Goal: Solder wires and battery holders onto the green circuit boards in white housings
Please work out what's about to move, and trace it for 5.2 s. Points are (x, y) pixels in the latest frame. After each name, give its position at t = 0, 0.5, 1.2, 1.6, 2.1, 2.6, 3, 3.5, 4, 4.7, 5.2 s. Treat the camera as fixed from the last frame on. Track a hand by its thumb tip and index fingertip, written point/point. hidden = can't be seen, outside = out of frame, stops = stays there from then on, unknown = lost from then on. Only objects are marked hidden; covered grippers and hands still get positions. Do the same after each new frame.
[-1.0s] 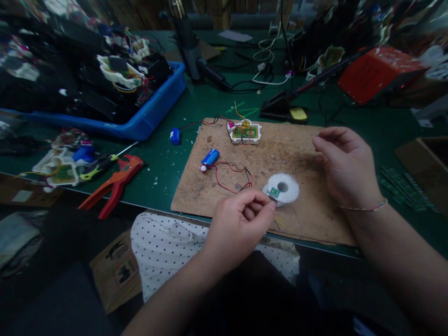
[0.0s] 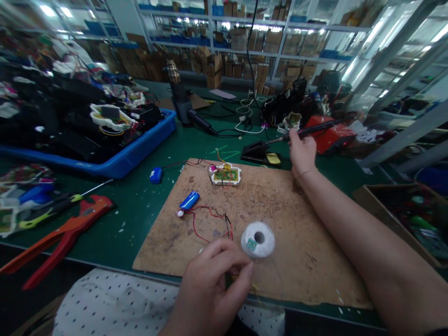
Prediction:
black and red soldering iron: (307, 155) (341, 190) (331, 228) (319, 233) (315, 233) stops
green circuit board in white housing: (225, 265) (210, 261) (216, 255) stops
left hand: (243, 265)/(251, 275) (242, 268)/(248, 282) (248, 261)/(251, 271) (248, 263)/(251, 272) (249, 262)/(253, 268) (249, 261)/(252, 266) (249, 261)/(252, 265) (249, 261)/(252, 266) (249, 261)/(252, 266) (250, 260)/(254, 267) (250, 261)/(255, 270)

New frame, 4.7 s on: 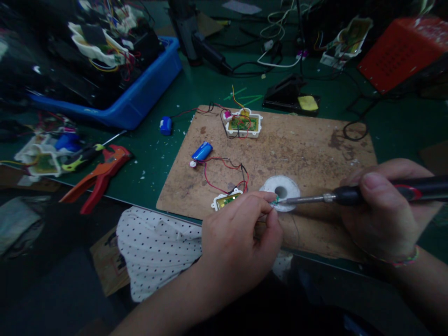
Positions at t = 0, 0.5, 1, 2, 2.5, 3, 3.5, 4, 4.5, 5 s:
black and red soldering iron: (358, 195) (357, 196) (357, 195) (363, 194) (385, 165) (318, 164) (308, 171) (304, 172) stops
green circuit board in white housing: (230, 203) (230, 203) (229, 203) (229, 203) (230, 203) (229, 206) (234, 216) (232, 224) (229, 221) (233, 217)
left hand: (268, 212)/(274, 220) (269, 214)/(274, 222) (269, 213)/(274, 221) (269, 214)/(272, 220) (268, 213)/(272, 221) (270, 214)/(273, 220) (258, 228)/(263, 212) (252, 221)/(259, 209) (246, 217)/(251, 217) (253, 206)/(253, 210)
right hand: (362, 179)/(363, 187) (359, 179)/(361, 187) (357, 178)/(359, 186) (370, 177)/(370, 185) outside/(386, 146) (282, 202)/(305, 137) (276, 204)/(291, 146) (275, 204)/(290, 148) (275, 204)/(287, 152) (275, 205)/(288, 154)

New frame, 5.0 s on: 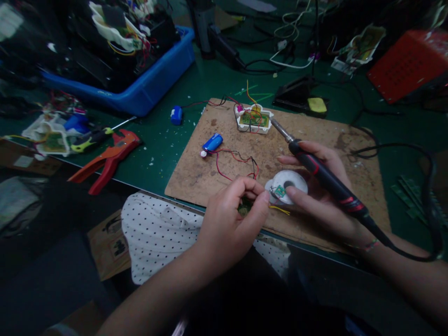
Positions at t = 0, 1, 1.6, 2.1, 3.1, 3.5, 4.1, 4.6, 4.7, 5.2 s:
black and red soldering iron: (316, 168) (323, 165) (381, 162) (374, 171) (358, 185) stops
green circuit board in white housing: (244, 204) (254, 207) hidden hidden hidden hidden hidden hidden hidden hidden
left hand: (264, 196)/(263, 199) (277, 199)/(277, 206) stops
right hand: (284, 196)/(302, 148) (287, 195)/(312, 143) (438, 146)/(380, 155) (393, 153)/(378, 166) (368, 164)/(360, 180) (366, 165)/(361, 180) (367, 166)/(362, 181) (369, 166)/(361, 183) stops

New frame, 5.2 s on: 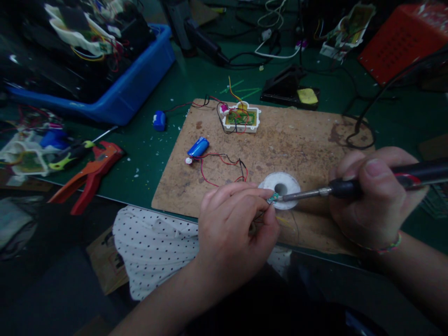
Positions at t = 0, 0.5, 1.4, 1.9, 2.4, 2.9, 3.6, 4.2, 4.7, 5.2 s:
black and red soldering iron: (354, 188) (355, 188) (354, 189) (362, 185) (356, 188) (364, 188) (382, 156) (385, 154) (383, 160) (380, 167)
left hand: (267, 207)/(270, 213) (267, 207)/(270, 214) (267, 206)/(270, 213) (267, 206)/(270, 213) (266, 207)/(270, 215) (264, 210)/(268, 217) (249, 256)/(254, 257) (292, 283)/(289, 273) (289, 277)/(290, 262) outside/(306, 329)
right hand: (366, 167)/(359, 183) (368, 165)/(358, 182) (364, 167)/(360, 183) (384, 162)/(369, 180) (369, 166)/(364, 182) (381, 164)/(369, 181) (426, 131)/(390, 150) (424, 131)/(395, 147) (413, 135)/(388, 152) unknown

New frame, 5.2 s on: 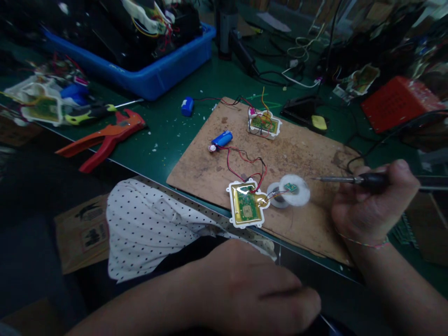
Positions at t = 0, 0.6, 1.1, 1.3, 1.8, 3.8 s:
black and red soldering iron: (378, 185) (375, 191) (375, 192) (372, 195) (372, 195) hidden
left hand: (298, 309)/(307, 302) (279, 237)/(282, 244) (267, 213)/(264, 231) (272, 214)/(267, 234) (272, 211)/(268, 230) (276, 216)/(268, 236)

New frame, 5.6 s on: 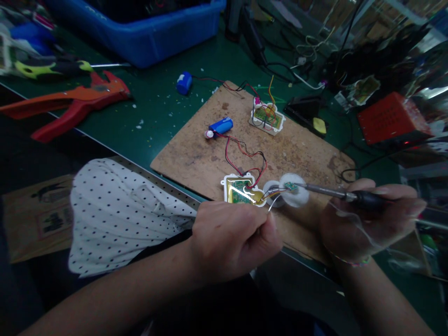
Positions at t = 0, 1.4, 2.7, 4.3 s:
black and red soldering iron: (371, 200) hidden (347, 179) (386, 183)
green circuit board in white housing: (242, 194) (242, 194) (252, 197) (258, 194)
left hand: (264, 214)/(254, 235) (274, 225)/(260, 244) (279, 187)/(281, 186) (282, 189)/(285, 194)

